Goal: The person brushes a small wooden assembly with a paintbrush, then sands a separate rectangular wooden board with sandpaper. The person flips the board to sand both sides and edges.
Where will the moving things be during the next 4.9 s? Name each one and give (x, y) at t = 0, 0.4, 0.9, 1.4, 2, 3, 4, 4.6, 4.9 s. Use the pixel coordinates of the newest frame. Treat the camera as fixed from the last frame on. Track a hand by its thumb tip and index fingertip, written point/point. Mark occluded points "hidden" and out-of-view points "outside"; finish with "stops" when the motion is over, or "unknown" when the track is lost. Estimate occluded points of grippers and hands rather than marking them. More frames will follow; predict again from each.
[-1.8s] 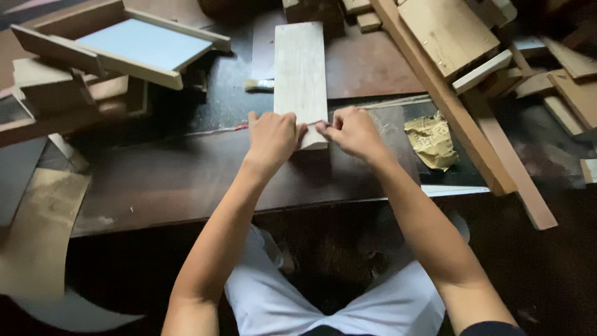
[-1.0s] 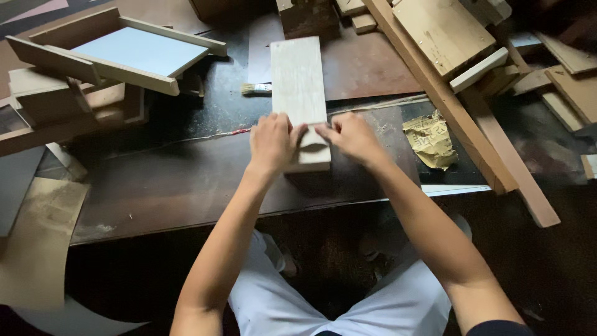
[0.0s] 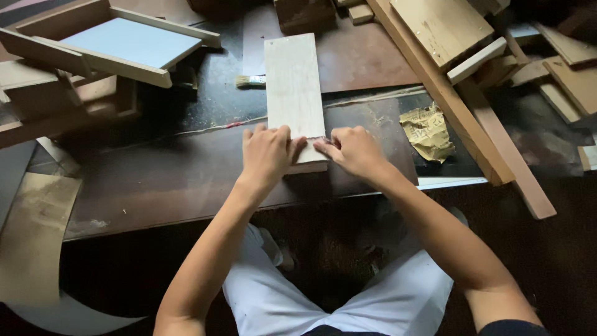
pale rectangular wooden board: (296, 101) (294, 102) (292, 94) (295, 92) (294, 94) (297, 93) (281, 96) (296, 101) (309, 107)
small piece of sandpaper: (311, 150) (306, 114) (299, 102) (302, 96) (299, 126) (308, 99) (291, 122) (303, 130) (306, 142)
left hand: (303, 138)/(283, 143) (296, 100)/(278, 111) (272, 80)/(283, 74) (274, 79)/(283, 74) (276, 81)/(285, 75) (279, 81)/(288, 77) (249, 73)/(290, 67) (266, 80)/(267, 69) (284, 85)/(280, 65)
right hand: (315, 144)/(338, 151) (290, 128)/(308, 106) (273, 142)/(295, 107) (290, 115)/(290, 99) (295, 136)/(295, 125) (287, 109)/(289, 95) (274, 151)/(279, 109) (279, 155)/(281, 122) (286, 130)/(302, 86)

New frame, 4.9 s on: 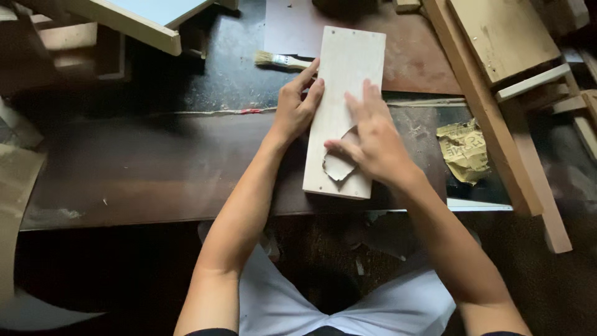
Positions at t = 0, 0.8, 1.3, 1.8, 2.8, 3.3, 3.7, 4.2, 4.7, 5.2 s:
small piece of sandpaper: (343, 157) (340, 93) (345, 115) (347, 104) (349, 103) (345, 130) (364, 38) (337, 31) (365, 28) (362, 49)
left hand: (321, 80)/(318, 55) (319, 78)/(316, 52) (316, 77)/(325, 66) (316, 80)/(324, 66) (314, 80)/(321, 75) (313, 78)/(306, 48) (312, 81)/(309, 56) stops
right hand: (323, 141)/(347, 89) (355, 79)/(366, 79) (353, 103)/(376, 88) (324, 124)/(345, 90) (328, 114)/(336, 81) (330, 162)/(331, 132) (338, 60)/(349, 29) (319, 55)/(322, 25) (347, 49)/(357, 18) (350, 73)/(354, 42)

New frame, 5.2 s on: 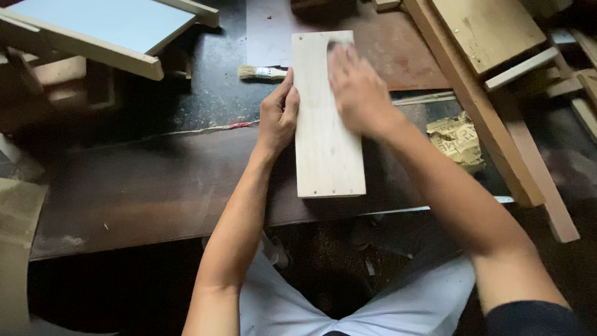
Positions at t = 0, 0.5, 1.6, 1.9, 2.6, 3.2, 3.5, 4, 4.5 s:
pale rectangular wooden board: (327, 113) (326, 113) (321, 115) (310, 110) (312, 115) stops
small piece of sandpaper: (342, 57) (340, 112) (350, 72) (341, 73) (338, 53) (337, 44) (343, 85) (335, 44) (341, 101)
left hand: (294, 91)/(291, 68) (293, 88)/(288, 64) (305, 83)/(285, 44) (326, 30)/(320, 29) (318, 27)/(312, 38) (314, 22)/(307, 41) (312, 21)/(304, 44) stops
right hand: (333, 81)/(334, 51) (330, 142)/(333, 111) (334, 88)/(343, 63) (328, 97)/(332, 72) (326, 70)/(328, 50) (327, 58)/(327, 45) (332, 107)/(333, 82) (327, 67)/(325, 59) (332, 129)/(333, 104)

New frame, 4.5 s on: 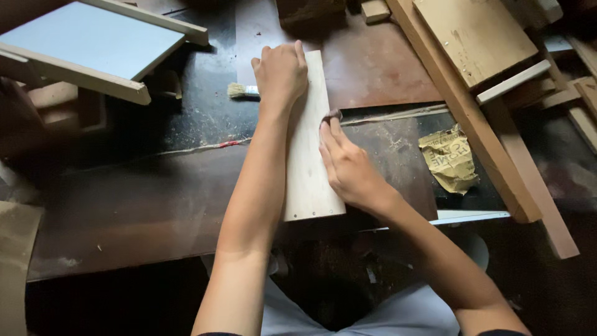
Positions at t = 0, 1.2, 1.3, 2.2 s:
small piece of sandpaper: (332, 121) (323, 81) (322, 67) (324, 90)
right hand: (324, 151)/(325, 124) (314, 101)/(313, 81) (310, 86)/(311, 68) (312, 112)/(312, 88)

